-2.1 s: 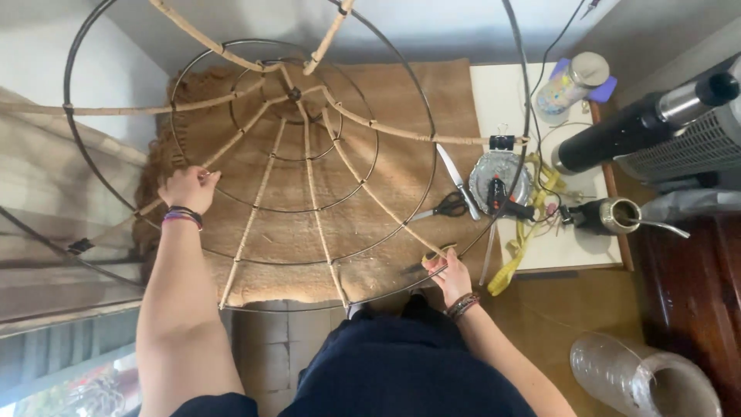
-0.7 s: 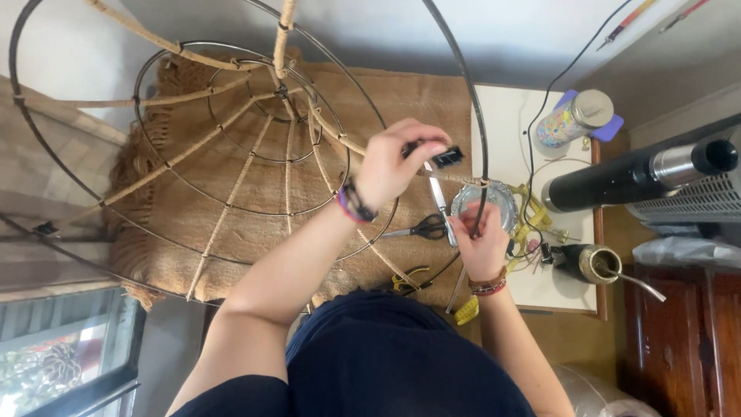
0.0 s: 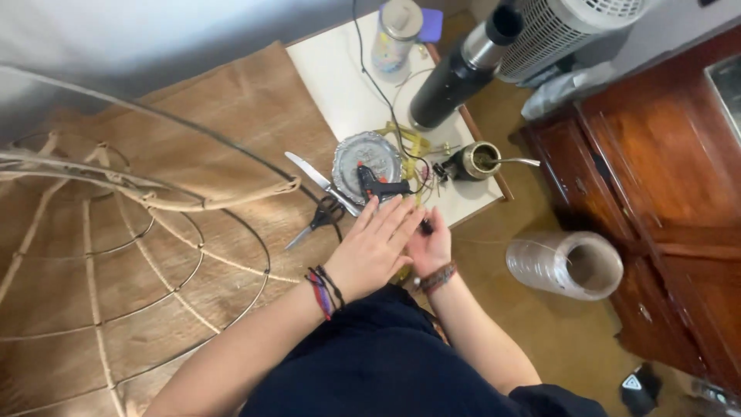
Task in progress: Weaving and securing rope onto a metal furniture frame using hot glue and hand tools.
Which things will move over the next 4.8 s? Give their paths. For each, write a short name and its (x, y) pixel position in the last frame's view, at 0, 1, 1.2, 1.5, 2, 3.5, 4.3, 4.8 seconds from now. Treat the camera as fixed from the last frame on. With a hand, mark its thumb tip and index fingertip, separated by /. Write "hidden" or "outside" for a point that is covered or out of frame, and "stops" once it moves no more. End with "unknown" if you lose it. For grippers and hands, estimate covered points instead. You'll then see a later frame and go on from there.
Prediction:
left hand: (416, 257)/(423, 209) (237, 282)/(238, 262) (166, 310)/(157, 299) (118, 353)/(111, 342) outside outside outside outside
right hand: (434, 206)/(421, 212) (339, 197)/(335, 177) (173, 270)/(135, 251) (73, 230)/(1, 193) (91, 258)/(51, 239) outside outside outside

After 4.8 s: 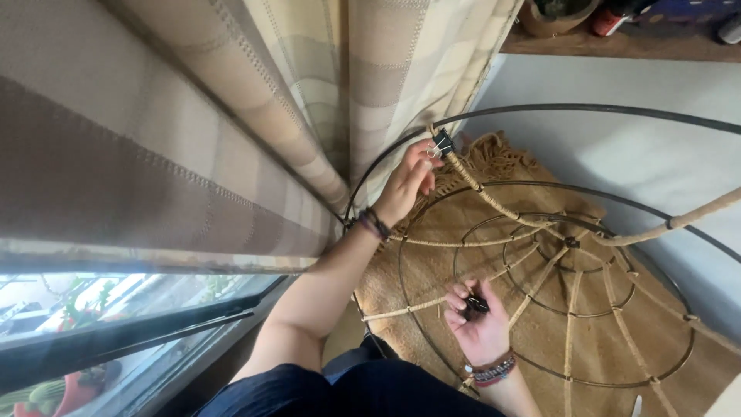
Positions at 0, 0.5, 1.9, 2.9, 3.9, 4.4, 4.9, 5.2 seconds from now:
black binder clip: (442, 142) (449, 145) (468, 308) (470, 311) (459, 360) (449, 365) hidden hidden
black binder clip: (357, 227) (357, 227) (357, 227) (357, 227) (357, 227) (368, 233) (398, 315) (410, 306)
left hand: (425, 163)/(434, 145) (441, 152)/(443, 165) (439, 139)/(461, 140) (459, 200)/(455, 168) (359, 228)/(366, 222) (374, 235)/(377, 235) (413, 324)/(413, 301) (371, 266)/(377, 252)
right hand: (484, 282)/(472, 288) (492, 290)/(479, 297) (474, 290)/(465, 289) (477, 296)/(466, 290) (463, 339)/(455, 337) (453, 345)/(446, 344) (426, 294)/(411, 299) (422, 286)/(414, 289)

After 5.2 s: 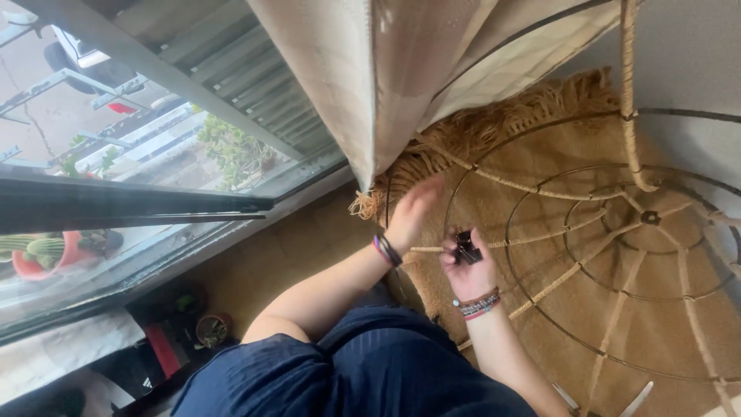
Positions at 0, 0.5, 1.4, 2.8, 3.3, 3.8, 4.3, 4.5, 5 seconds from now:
rope-wrapped metal ring frame: (591, 220) (591, 220) (591, 220) (591, 220) (591, 220) (591, 220) (591, 220) (591, 220) (664, 267)
black binder clip: (465, 248) (482, 272) (503, 299) outside outside hidden hidden hidden hidden
left hand: (433, 192)/(441, 178) (406, 138)/(409, 122) (423, 137)/(433, 130) outside outside outside outside outside outside
right hand: (477, 229)/(466, 230) (493, 260)/(486, 257) (515, 284)/(506, 280) outside outside outside outside outside outside

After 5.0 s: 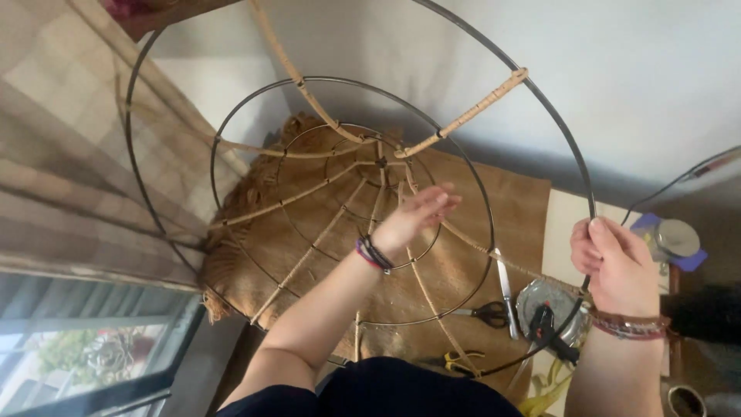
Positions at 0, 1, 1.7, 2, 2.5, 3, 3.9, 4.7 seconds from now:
rope-wrapped metal ring frame: (365, 180) (462, 156) (393, 145) (305, 204) (287, 263) (291, 260) (357, 224) (398, 257)
left hand: (444, 199)/(456, 188) (734, 347)/(682, 194) (574, 394)/(522, 262) (480, 396)/(442, 347) outside/(327, 413) outside (141, 408)/(136, 397) (286, 328)/(290, 340)
right hand: (594, 219)/(576, 239) outside outside outside (440, 212)/(446, 170) (433, 179)/(423, 202) (408, 279)/(394, 296) (412, 314)/(414, 343)

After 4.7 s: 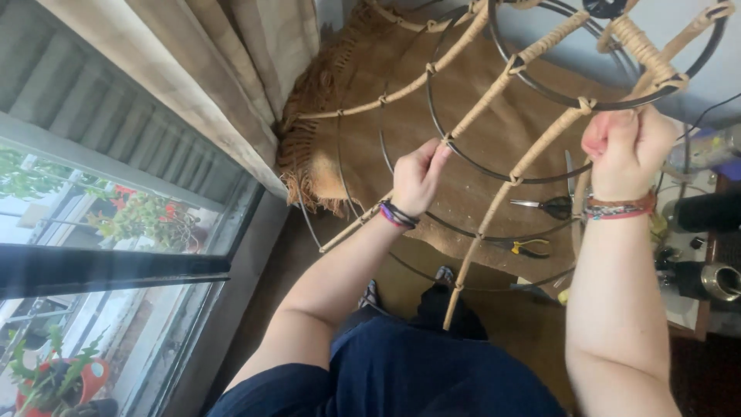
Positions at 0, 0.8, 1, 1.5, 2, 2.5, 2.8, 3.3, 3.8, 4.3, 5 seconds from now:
rope-wrapped metal ring frame: (492, 133) (501, 96) (514, 106) (504, 103) (474, 111) (471, 111) (470, 108) (466, 107) (464, 110) (468, 110) (472, 121)
black-handled scissors: (548, 206) (548, 206) (548, 206) (548, 206) (548, 206) (548, 206) (562, 202) (573, 203) (597, 207) stops
silver table knife: (570, 180) (570, 180) (570, 180) (570, 180) (570, 180) (570, 180) (570, 180) (607, 178) stops
yellow-handled pliers: (523, 247) (523, 247) (523, 247) (523, 247) (523, 247) (523, 247) (523, 247) (523, 247) (520, 240) (559, 206) (569, 235)
ornate silver plate: (616, 202) (616, 202) (616, 202) (616, 202) (616, 202) (616, 202) (616, 202) (639, 207) (629, 212) stops
black and orange glue gun: (614, 222) (614, 222) (614, 222) (614, 222) (614, 222) (614, 222) (614, 222) (633, 227) (622, 233) stops
left hand: (448, 148)/(438, 168) (545, 197)/(557, 181) (549, 204)/(562, 169) (527, 194)/(511, 197) (514, 180)/(499, 186) (512, 174)/(494, 180) (514, 170)/(496, 177) (509, 167)/(491, 175) (503, 171)/(487, 177) (506, 172)/(488, 180) (522, 173)/(508, 181)
right hand: (620, 105)/(599, 146) (566, 63)/(562, 94) (562, 73)/(556, 95) (595, 61)/(576, 81) (638, 154)/(637, 140) (521, 244)/(537, 207) (529, 215)/(539, 191) (581, 209)/(587, 191) (520, 251)/(520, 231) (552, 219)/(562, 197) (568, 248)/(578, 238)

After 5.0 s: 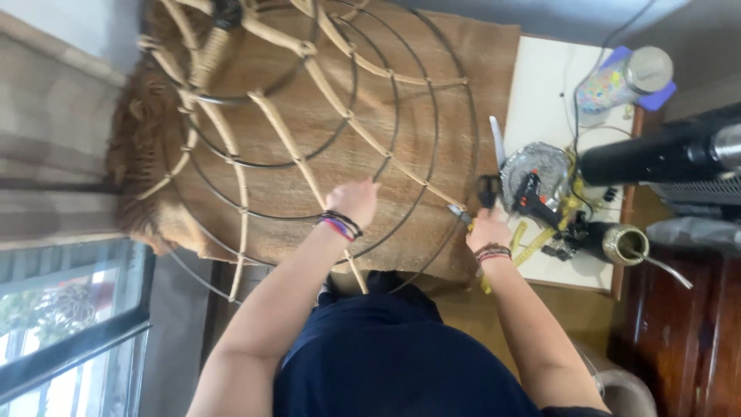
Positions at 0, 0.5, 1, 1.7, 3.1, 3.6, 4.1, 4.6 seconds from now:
rope-wrapped metal ring frame: (307, 133) (294, 136) (261, 154) (279, 155) (307, 139) (317, 147) stops
yellow-handled pliers: (468, 220) hidden hidden (491, 225) stops
left hand: (373, 186)/(366, 194) (370, 189)/(369, 191) (347, 226)/(354, 210) (244, 188)/(249, 209) (268, 190)/(272, 205) (249, 205)/(236, 201) (488, 248)/(497, 250) (525, 237)/(517, 251)
right hand: (471, 233)/(481, 218) (486, 216)/(496, 216) (454, 196)/(458, 186) (372, 139)/(372, 143) (389, 149)/(384, 152) (381, 153)/(392, 145) (484, 269)/(488, 262) (534, 236)/(539, 231)

